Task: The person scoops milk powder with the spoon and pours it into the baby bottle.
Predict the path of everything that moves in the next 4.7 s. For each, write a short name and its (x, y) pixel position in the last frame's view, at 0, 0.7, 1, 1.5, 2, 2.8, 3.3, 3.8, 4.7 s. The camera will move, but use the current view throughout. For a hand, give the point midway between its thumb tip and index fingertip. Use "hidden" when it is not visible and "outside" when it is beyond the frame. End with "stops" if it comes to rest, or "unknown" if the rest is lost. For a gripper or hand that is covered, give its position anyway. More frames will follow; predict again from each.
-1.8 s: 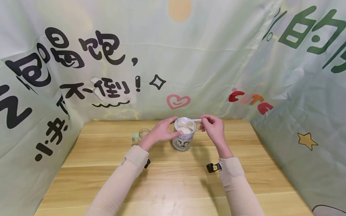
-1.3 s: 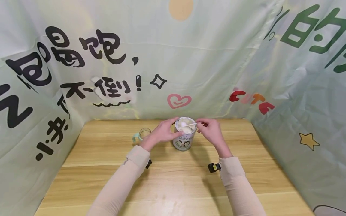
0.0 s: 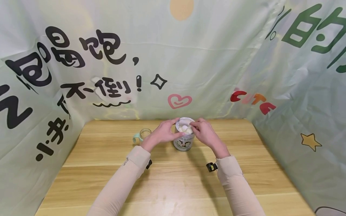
right hand: (193, 126) (196, 128) (195, 127) (193, 123) (193, 123) (200, 119) (197, 118) stops

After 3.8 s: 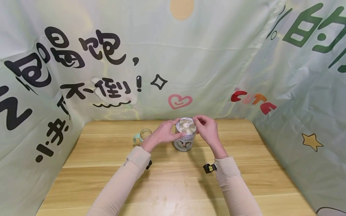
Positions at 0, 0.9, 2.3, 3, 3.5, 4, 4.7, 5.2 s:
small white plastic measuring spoon: (190, 124) (190, 124) (185, 120) (171, 122) (162, 125) (156, 126) (153, 128) (152, 129)
left hand: (185, 126) (185, 126) (174, 123) (161, 125) (155, 128) (152, 131) (149, 134) (149, 135)
right hand: (196, 119) (198, 119) (196, 115) (181, 117) (170, 119) (164, 121) (160, 124) (160, 125)

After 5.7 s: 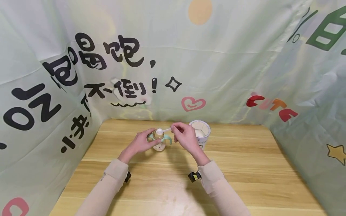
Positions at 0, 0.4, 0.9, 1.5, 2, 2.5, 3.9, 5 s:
right hand: (173, 128) (174, 129) (175, 131) (176, 131) (177, 132) (177, 130) (178, 135) (182, 128)

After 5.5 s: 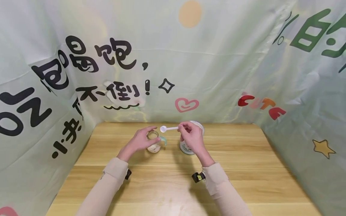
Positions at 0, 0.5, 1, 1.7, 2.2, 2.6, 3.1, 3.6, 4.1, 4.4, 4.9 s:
small white plastic measuring spoon: (170, 128) (177, 126) (184, 125) (194, 126) (199, 127) (197, 130) stops
left hand: (161, 133) (166, 130) (174, 129) (185, 129) (189, 130) stops
right hand: (181, 127) (189, 125) (197, 124) (207, 124) (212, 126) (209, 127) (205, 129) (202, 131) stops

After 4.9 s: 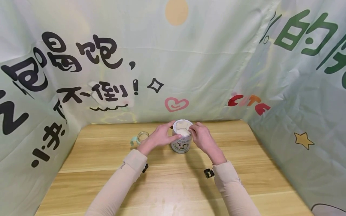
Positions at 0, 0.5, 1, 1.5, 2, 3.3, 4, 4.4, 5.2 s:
small white plastic measuring spoon: (187, 129) (186, 129) (186, 129) (187, 129) (187, 127) (190, 126) (188, 122) (179, 121) (159, 124)
right hand: (192, 130) (191, 130) (191, 129) (193, 126) (196, 124) (199, 122) (197, 118) (188, 117) (168, 120)

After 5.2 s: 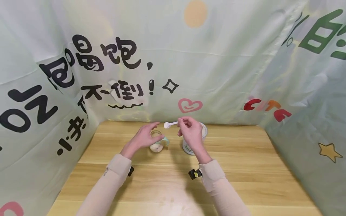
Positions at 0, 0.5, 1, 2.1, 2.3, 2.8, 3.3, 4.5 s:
small white plastic measuring spoon: (172, 124) (166, 126) (163, 127) (162, 130) (162, 131) (162, 131) stops
left hand: (165, 130) (161, 132) (159, 135) stops
right hand: (181, 120) (173, 123) (171, 125) (169, 129) (170, 130) (170, 131) (171, 133) (174, 135)

